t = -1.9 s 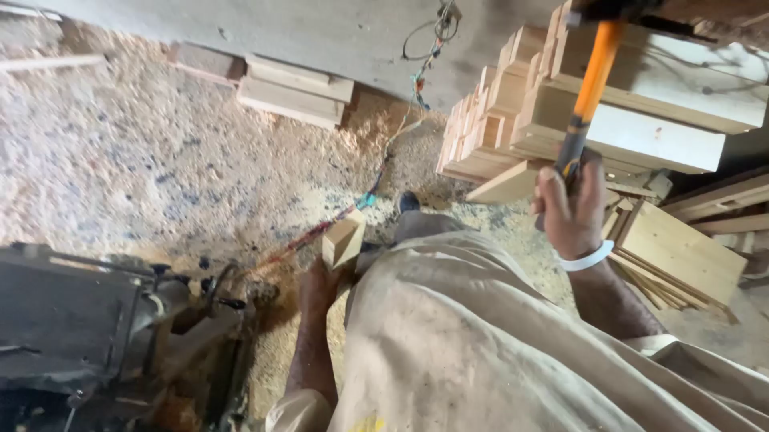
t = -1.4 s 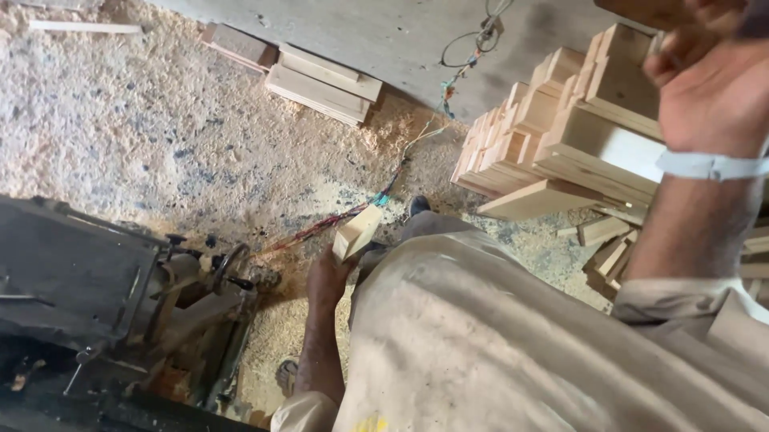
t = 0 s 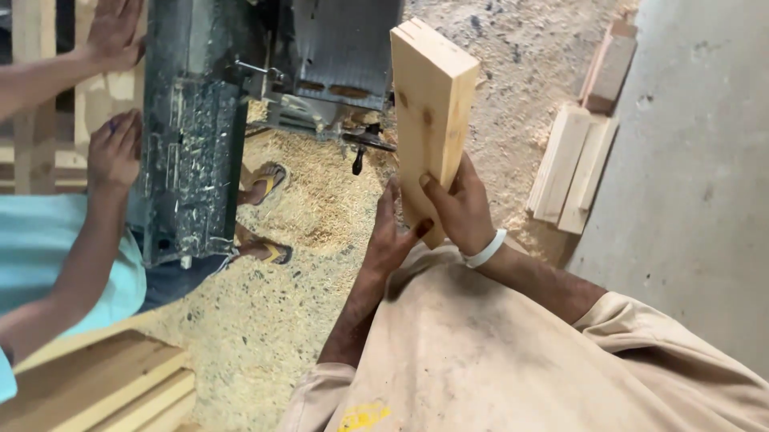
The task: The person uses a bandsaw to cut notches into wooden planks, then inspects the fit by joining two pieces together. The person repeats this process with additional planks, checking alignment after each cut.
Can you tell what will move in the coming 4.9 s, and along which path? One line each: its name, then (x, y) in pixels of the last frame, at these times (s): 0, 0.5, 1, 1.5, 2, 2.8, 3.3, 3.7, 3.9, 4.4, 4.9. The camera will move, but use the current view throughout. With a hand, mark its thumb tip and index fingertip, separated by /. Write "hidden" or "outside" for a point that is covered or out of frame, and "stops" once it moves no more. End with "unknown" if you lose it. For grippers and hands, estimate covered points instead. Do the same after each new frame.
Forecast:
short pale wooden plank: (430, 126) (368, 126) (316, 117) (316, 94) (320, 87) (318, 75) (318, 70) (314, 92) (317, 102) (292, 128) (268, 56)
left hand: (429, 223)/(391, 176) (374, 222)/(350, 182) (300, 185)/(310, 164) (286, 140)/(305, 152) (289, 130)/(307, 151) (288, 111)/(305, 138) (290, 111)/(306, 138) (289, 137)/(306, 153) (294, 157)/(293, 155) (115, 111)/(113, 94) outside
right hand: (426, 179)/(436, 146) (370, 152)/(374, 126) (305, 93)/(330, 62) (309, 81)/(337, 52) (308, 70)/(339, 50) (309, 59)/(339, 39) (309, 48)/(339, 28) (306, 73)/(336, 45) (315, 87)/(333, 75) (349, 73)/(329, 90) (329, 72)/(303, 104)

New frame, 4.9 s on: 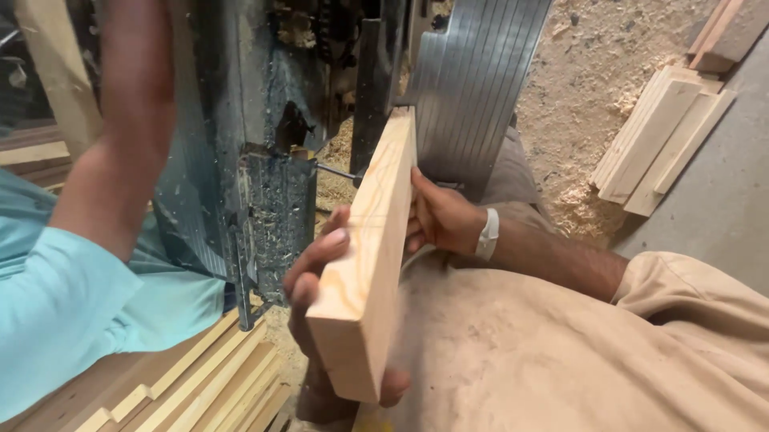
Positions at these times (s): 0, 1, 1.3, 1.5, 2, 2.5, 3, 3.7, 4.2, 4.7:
short pale wooden plank: (375, 246) (363, 178) (362, 170) (361, 170) (361, 155) (361, 150) (357, 208) (458, 251) (567, 264) (635, 264)
left hand: (403, 377)/(301, 276) (325, 276)/(271, 187) (362, 279)/(266, 154) (365, 276)/(262, 148) (369, 262)/(255, 130) (371, 246)/(255, 116) (353, 326)/(271, 245) (369, 281)/(351, 267) (465, 260)/(454, 242) (473, 267)/(459, 249)
right hand: (415, 168)/(383, 199) (414, 122)/(376, 165) (414, 117)/(377, 158) (413, 115)/(376, 157) (416, 105)/(379, 145) (416, 101)/(379, 142) (411, 141)/(373, 192) (482, 273)/(460, 243) (582, 330)/(568, 300) (629, 292)/(625, 258)

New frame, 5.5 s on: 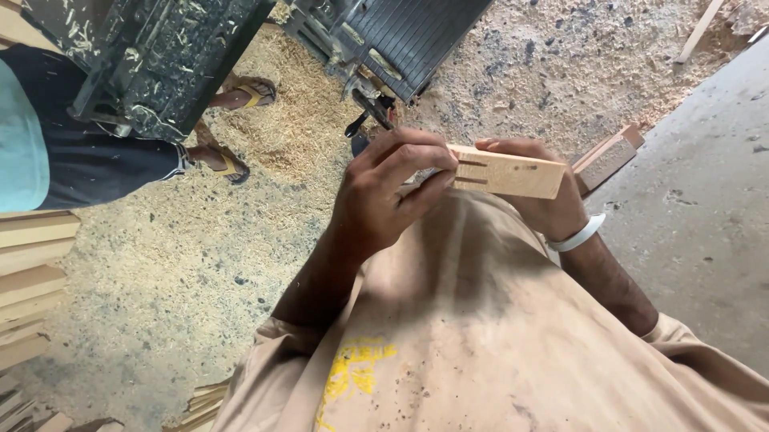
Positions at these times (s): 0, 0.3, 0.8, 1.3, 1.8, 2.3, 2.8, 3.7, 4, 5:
short pale wooden plank: (499, 173) (492, 173) (494, 172) (495, 168) (500, 157) (401, 176) (340, 263) (499, 174) (614, 96) outside
left hand: (453, 175)/(445, 162) (445, 178)/(436, 164) (445, 179)/(437, 163) (447, 170)/(438, 156) (444, 156)/(438, 145) (387, 211)/(346, 182) (305, 311)/(281, 284) (482, 199)/(458, 170) (622, 108)/(580, 80) outside
right hand: (482, 186)/(493, 149) (475, 187)/(484, 149) (473, 187)/(481, 149) (473, 184)/(484, 148) (481, 176)/(486, 138) (417, 190)/(400, 156) (371, 261)/(354, 243) (505, 186)/(493, 162) (597, 121)/(593, 89) outside

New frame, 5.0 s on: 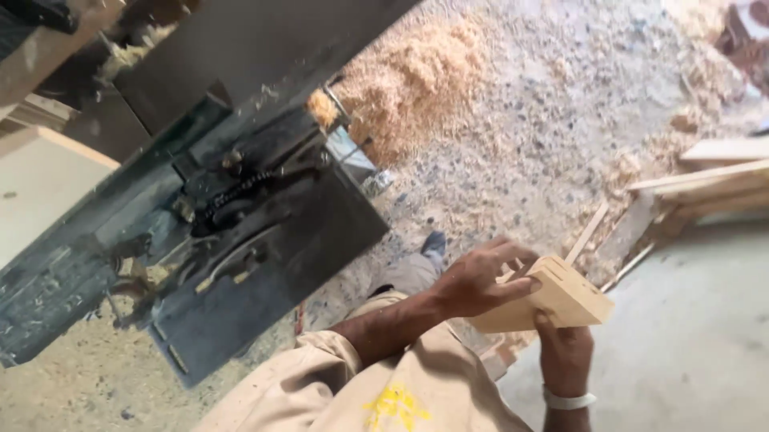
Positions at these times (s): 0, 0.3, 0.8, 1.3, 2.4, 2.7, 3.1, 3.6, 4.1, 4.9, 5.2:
short pale wooden plank: (547, 302) (604, 195) (679, 18) outside outside outside outside outside outside outside outside
left hand: (533, 284)/(534, 260) (587, 173)/(584, 151) outside outside outside outside outside outside outside outside outside
right hand: (540, 312)/(553, 288) (590, 215)/(604, 194) (673, 51)/(672, 33) outside outside outside outside outside outside outside outside

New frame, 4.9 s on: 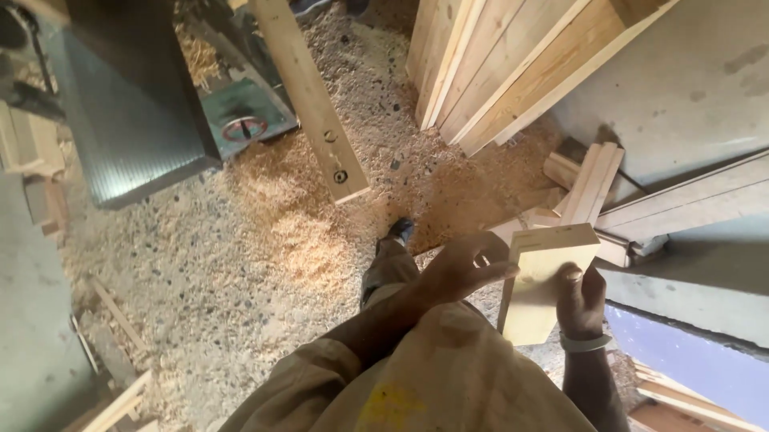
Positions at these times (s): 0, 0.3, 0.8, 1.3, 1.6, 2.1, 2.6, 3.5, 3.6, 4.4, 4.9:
short pale wooden plank: (541, 281) (529, 291) (461, 312) (422, 358) (444, 378) (514, 319) (507, 281) outside outside outside outside
left hand: (511, 271)/(507, 263) (500, 286)/(494, 277) (423, 312)/(423, 304) (334, 330)/(339, 326) (345, 324)/(350, 319) (432, 287)/(431, 283) (441, 276)/(437, 271) outside/(125, 427) outside/(114, 428) outside outside
right hand: (576, 274)/(555, 269) (561, 277)/(547, 277) (487, 292)/(479, 288) (447, 348)/(444, 345) (475, 381)/(469, 360) (546, 312)/(531, 304) (533, 256)/(521, 256) (161, 427)/(178, 401) outside/(144, 405) outside outside

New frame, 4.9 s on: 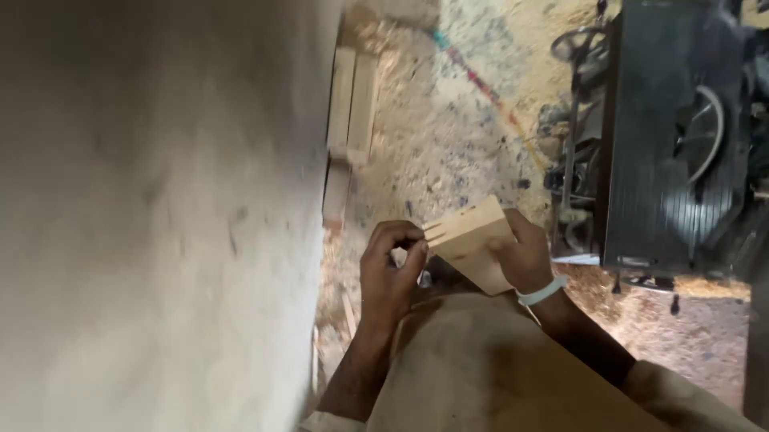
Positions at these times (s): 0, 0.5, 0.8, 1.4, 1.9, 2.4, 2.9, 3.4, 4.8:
short pale wooden plank: (472, 242) outside outside outside outside outside outside outside outside
left hand: (428, 243)/(421, 232) outside outside outside outside outside outside outside outside
right hand: (490, 238)/(491, 218) outside outside outside outside outside outside outside outside

